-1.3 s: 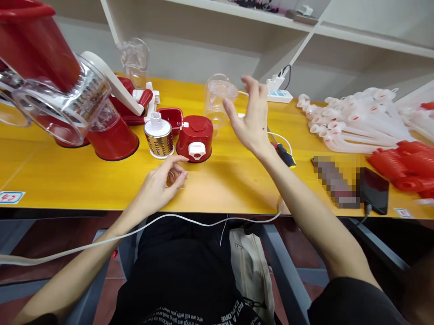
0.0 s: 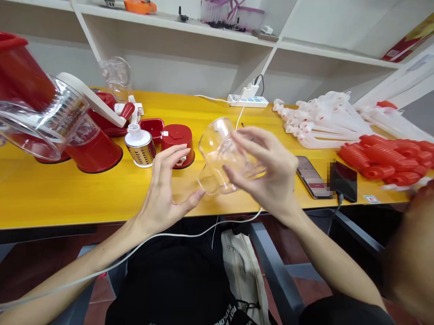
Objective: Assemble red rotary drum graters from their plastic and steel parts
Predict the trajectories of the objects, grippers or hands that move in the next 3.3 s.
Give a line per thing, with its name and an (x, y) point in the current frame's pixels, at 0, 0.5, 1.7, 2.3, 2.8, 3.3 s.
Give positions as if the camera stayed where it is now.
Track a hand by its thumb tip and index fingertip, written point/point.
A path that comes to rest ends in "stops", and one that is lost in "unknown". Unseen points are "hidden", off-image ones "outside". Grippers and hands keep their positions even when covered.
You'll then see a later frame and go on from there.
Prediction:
clear plastic grater housing: (225, 158) (198, 162) (216, 145) stops
steel grating drum with white ends: (140, 146) (140, 146) (137, 149) (130, 152) stops
red hollow food pusher: (153, 130) (153, 130) (153, 130) (155, 130) (159, 151) (164, 181)
left hand: (207, 190)/(195, 151) (200, 194)/(192, 147) (142, 150)/(129, 117) (151, 141)/(153, 111) unknown
right hand: (226, 163)/(230, 135) (192, 185)/(192, 145) (234, 151)/(234, 142) (230, 149)/(231, 138) (254, 140)/(253, 133) (260, 162)/(267, 155)

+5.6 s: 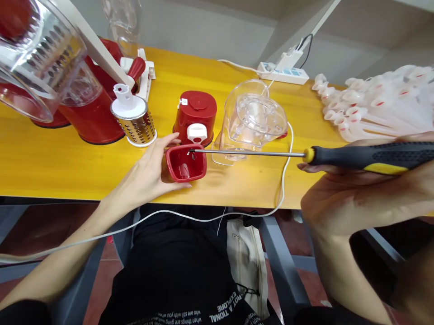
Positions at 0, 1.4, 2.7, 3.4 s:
red hollow food pusher: (186, 163) (181, 152) stops
black and yellow screwdriver: (325, 156) (349, 160) (376, 183) (358, 201)
small dark screw: (193, 153) (188, 154) (183, 171) (184, 157)
left hand: (189, 184)/(179, 136) (182, 160)/(189, 149) (183, 162)/(184, 174) (193, 144)/(190, 169)
right hand: (422, 167)/(410, 135) outside/(393, 160) outside/(433, 166) outside

